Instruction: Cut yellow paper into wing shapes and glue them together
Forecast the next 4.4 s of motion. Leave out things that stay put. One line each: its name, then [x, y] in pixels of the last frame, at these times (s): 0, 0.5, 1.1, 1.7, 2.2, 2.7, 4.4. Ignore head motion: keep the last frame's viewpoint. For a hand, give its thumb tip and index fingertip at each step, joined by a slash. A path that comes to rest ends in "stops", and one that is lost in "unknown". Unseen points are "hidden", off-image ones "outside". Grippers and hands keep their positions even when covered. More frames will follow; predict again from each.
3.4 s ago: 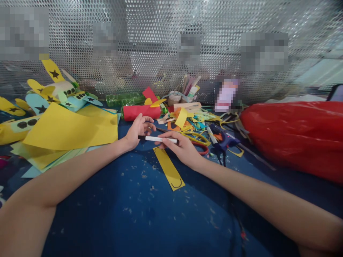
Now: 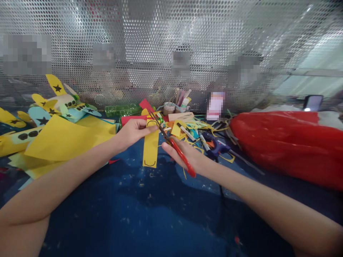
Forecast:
yellow paper strip: [151, 144] [150, 146] [150, 146] [145, 139] [145, 138] [140, 135] [131, 127]
left hand: [163, 127]/[161, 132] [161, 129]/[160, 131] [160, 129]/[161, 131] [158, 125]/[157, 130] [158, 126]/[157, 130] [156, 125]/[154, 130] [149, 122]/[152, 136]
right hand: [160, 144]/[170, 151] [160, 144]/[169, 151] [164, 139]/[174, 153] [166, 137]/[176, 152] [166, 137]/[176, 152] [165, 137]/[175, 151] [169, 141]/[177, 157]

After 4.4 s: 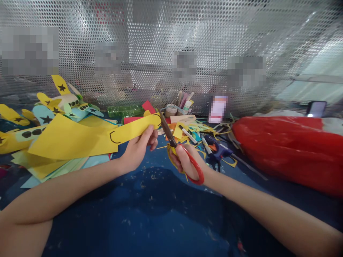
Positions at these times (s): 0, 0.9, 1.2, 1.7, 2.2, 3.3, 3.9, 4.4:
yellow paper strip: [135, 128] [130, 117] [130, 115] [130, 107] [139, 106] [138, 110] [140, 113] [152, 125]
red-handled scissors: [176, 146] [174, 146] [174, 146] [171, 146] [171, 146] [174, 144] [173, 145] [179, 135]
left hand: [153, 124]/[155, 138] [146, 122]/[147, 133] [144, 122]/[145, 131] [142, 118]/[139, 129] [151, 119]/[146, 133] [154, 123]/[149, 138] [154, 124]/[149, 138] [164, 135]/[161, 147]
right hand: [173, 143]/[180, 160] [168, 145]/[180, 159] [168, 146]/[180, 159] [165, 147]/[180, 158] [165, 147]/[166, 163] [166, 144]/[171, 162] [167, 145]/[178, 159] [163, 144]/[172, 148]

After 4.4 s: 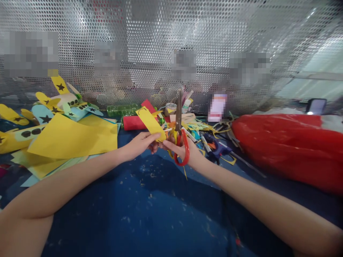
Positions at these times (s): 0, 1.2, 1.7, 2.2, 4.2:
yellow paper strip: [151, 124] [153, 140] [152, 141] [153, 141] [144, 140]
red-handled scissors: [178, 133] hidden [172, 140] stops
left hand: [163, 133]/[161, 145] [155, 123]/[156, 128] [157, 124]/[159, 129] [158, 125]/[159, 130] [153, 125]/[153, 130]

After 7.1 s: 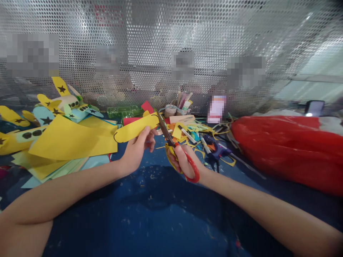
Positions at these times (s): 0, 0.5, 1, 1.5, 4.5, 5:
yellow paper strip: [136, 128] [133, 124] [132, 118] [131, 116] [150, 135] [151, 134]
red-handled scissors: hidden [173, 145] [172, 145] [171, 145] [178, 135] [177, 138]
left hand: [149, 126]/[155, 135] [146, 125]/[151, 133] [142, 121]/[143, 131] [146, 120]/[145, 131] [158, 141]/[157, 146] [159, 143]/[158, 149]

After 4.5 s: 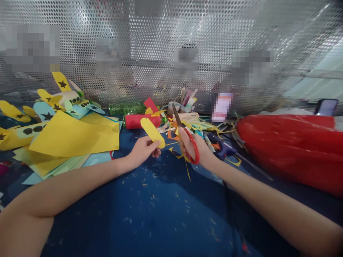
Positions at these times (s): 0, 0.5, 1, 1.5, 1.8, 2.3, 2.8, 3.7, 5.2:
yellow paper strip: [153, 133] [154, 132] [156, 134] [154, 132] [160, 138] [161, 144] [161, 149] [161, 148] [168, 144]
left hand: [161, 139]/[160, 144] [162, 141]/[161, 147] [163, 143]/[160, 149] [163, 141]/[161, 147] [164, 148]/[163, 152] [162, 138]/[163, 139] [161, 138]/[164, 140] [162, 138]/[163, 139] [169, 150]/[169, 148]
right hand: [178, 130]/[182, 147] [180, 138]/[187, 140] [180, 138]/[181, 135] [172, 141]/[171, 138] [168, 150]/[164, 149] [166, 155]/[164, 156] [176, 139]/[181, 137] [175, 140]/[177, 136] [170, 142]/[172, 145]

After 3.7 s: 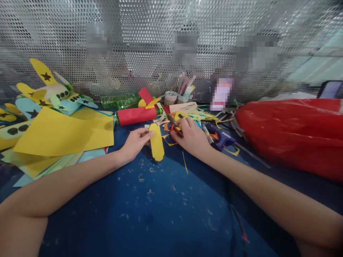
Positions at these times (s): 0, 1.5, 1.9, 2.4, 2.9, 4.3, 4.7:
yellow paper strip: [156, 142] [164, 137] [164, 138] [163, 134] [163, 133] [162, 129] [163, 128]
left hand: [157, 132]/[158, 133] [165, 143]/[165, 141] [164, 143]/[163, 142] [163, 139]/[162, 139] [164, 144]/[163, 139] [161, 138]/[158, 134] [158, 135]/[156, 132]
right hand: [172, 133]/[174, 128] [166, 135]/[169, 137] [166, 134]/[169, 137] [161, 144]/[169, 146] [162, 142]/[170, 146] [163, 138]/[168, 141] [164, 136]/[168, 140]

